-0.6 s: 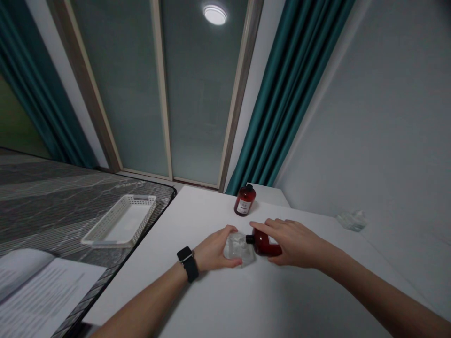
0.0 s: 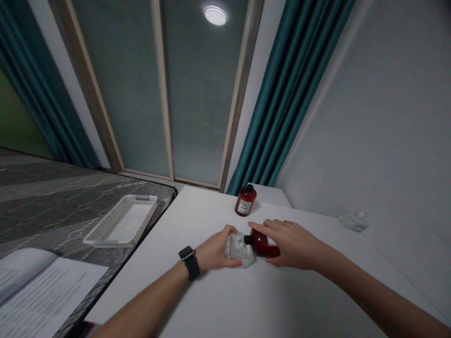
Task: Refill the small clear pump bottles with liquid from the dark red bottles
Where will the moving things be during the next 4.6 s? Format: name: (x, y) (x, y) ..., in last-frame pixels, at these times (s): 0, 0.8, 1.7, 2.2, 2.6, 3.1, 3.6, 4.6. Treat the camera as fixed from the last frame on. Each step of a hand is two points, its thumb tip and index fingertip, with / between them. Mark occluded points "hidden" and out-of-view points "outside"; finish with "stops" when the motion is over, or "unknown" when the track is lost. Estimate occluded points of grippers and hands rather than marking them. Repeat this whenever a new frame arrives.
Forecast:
dark red bottle with white label: (266, 244) (275, 234) (261, 232) (265, 230) stops
left hand: (239, 265)/(238, 237) (238, 264)/(236, 235) (237, 264)/(238, 237) (238, 265)/(241, 233) (238, 264)/(245, 233) stops
right hand: (272, 256)/(250, 228) (269, 240)/(268, 206) (264, 240)/(257, 221) (264, 238)/(253, 225) (263, 237)/(252, 225) stops

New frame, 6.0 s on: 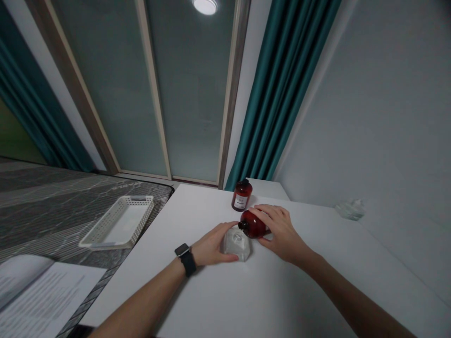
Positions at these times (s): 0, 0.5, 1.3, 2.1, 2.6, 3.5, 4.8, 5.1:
black bottle cap: hidden hidden (284, 235) (284, 235) (284, 235) (277, 231) (271, 197) (268, 198)
small clear square bottle: (237, 244) (242, 243) (246, 243) (247, 242) (251, 243) (253, 242) (239, 231) (236, 227)
left hand: (237, 261)/(240, 223) (235, 259)/(239, 229) (235, 260)/(238, 229) (235, 260)/(239, 229) (236, 257)/(242, 230) (235, 257)/(242, 229) (225, 241)/(230, 217) (225, 237)/(227, 212)
right hand: (259, 232)/(249, 212) (257, 219)/(266, 200) (254, 247)/(240, 227) (259, 237)/(250, 236) (283, 231)/(280, 225) (274, 226)/(273, 226) (267, 197)/(269, 194) (263, 199)/(266, 193)

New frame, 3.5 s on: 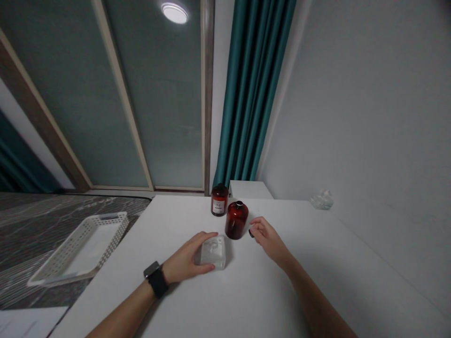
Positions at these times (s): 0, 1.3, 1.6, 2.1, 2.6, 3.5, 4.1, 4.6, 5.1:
dark red bottle with white label: (236, 220) (236, 220) (233, 223) (232, 240) (231, 243) (233, 245) (234, 247) (235, 247) (237, 243)
black bottle cap: (252, 233) (241, 199) (239, 201) (237, 217) (237, 222) (237, 226) (239, 228) (240, 228) (242, 224)
small clear square bottle: (214, 252) (202, 241) (199, 237) (200, 236) (211, 244) stops
left hand: (212, 266)/(218, 236) (202, 251)/(206, 225) (202, 246)/(203, 220) (202, 245)/(203, 219) (211, 246)/(216, 226) (225, 248)/(230, 226) (226, 248)/(230, 225) (223, 245)/(228, 228) (226, 245)/(231, 231)
right hand: (250, 227)/(250, 227) (240, 200)/(242, 196) (237, 202)/(240, 196) (235, 219)/(236, 214) (237, 221)/(235, 220) (236, 229)/(237, 226) (239, 231)/(237, 225) (242, 232)/(241, 225) (240, 228)/(241, 225)

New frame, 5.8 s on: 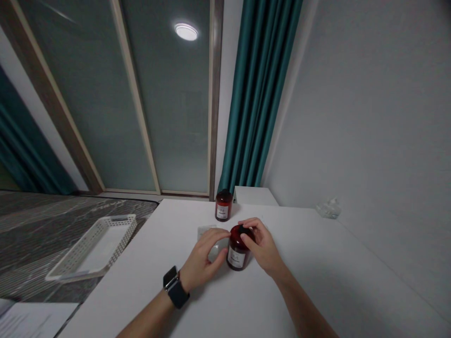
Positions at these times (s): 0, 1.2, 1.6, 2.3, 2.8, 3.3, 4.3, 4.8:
dark red bottle with white label: (239, 249) (238, 253) (238, 252) (238, 252) (238, 251) (238, 252) (237, 251) (230, 267)
black bottle cap: (245, 231) (243, 233) (243, 233) (241, 233) (242, 232) (241, 232) (238, 228) (234, 232)
right hand: (243, 234)/(244, 229) (243, 236)/(241, 223) (243, 236)/(240, 221) (244, 236)/(237, 221) (242, 234)/(241, 218) (244, 234)/(242, 219) (243, 236)/(241, 223) (242, 239)/(239, 235)

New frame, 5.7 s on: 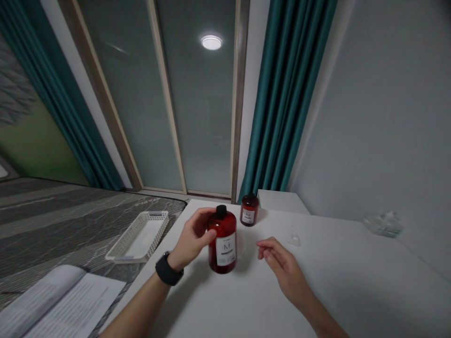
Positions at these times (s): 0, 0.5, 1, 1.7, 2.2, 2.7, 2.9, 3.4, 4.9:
dark red bottle with white label: (222, 241) (207, 215) (206, 216) (207, 215) (208, 215) (204, 211) (202, 209) (196, 200) (193, 194)
dark red bottle with white label: (249, 209) (249, 209) (249, 209) (249, 209) (249, 210) (230, 211) (223, 208) (211, 202) (208, 196)
black bottle cap: (221, 210) (206, 198) (206, 200) (207, 199) (208, 200) (203, 197) (201, 194) (194, 187) (192, 183)
left hand: (218, 230)/(217, 212) (207, 210)/(203, 199) (203, 213)/(202, 201) (207, 232)/(204, 214) (208, 231)/(205, 216) (203, 229)/(201, 215) (201, 226)/(200, 211) (194, 216)/(194, 204) (194, 210)/(191, 199)
right hand: (264, 249)/(256, 248) (256, 256)/(249, 258) (256, 255)/(249, 256) (262, 237)/(261, 228) (250, 226)/(253, 209) (232, 228)/(233, 211) (225, 226)/(225, 209) (213, 219)/(214, 200) (210, 212)/(214, 193)

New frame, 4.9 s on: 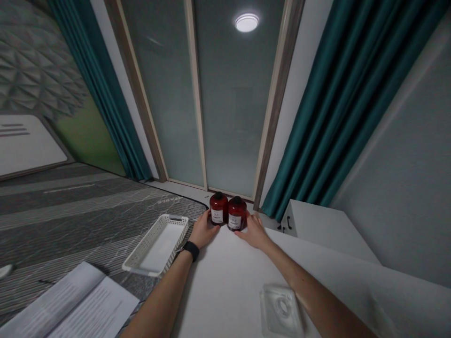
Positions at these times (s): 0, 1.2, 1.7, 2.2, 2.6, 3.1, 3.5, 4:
small clear square bottle: (282, 312) (282, 312) (282, 312) (280, 308) (283, 314) (302, 317) (309, 315) (308, 314)
left hand: (217, 226)/(214, 212) (214, 226)/(208, 212) (245, 249)/(247, 245) (279, 330)/(278, 280) (279, 327)/(280, 290) outside/(300, 297) (308, 336)/(302, 284) (305, 333)/(300, 286)
right hand: (237, 231)/(242, 208) (249, 231)/(259, 209) (269, 240)/(268, 225) (293, 270)/(283, 258) (311, 324)/(295, 303) outside/(380, 325) (403, 330)/(388, 312) (381, 328)/(372, 298)

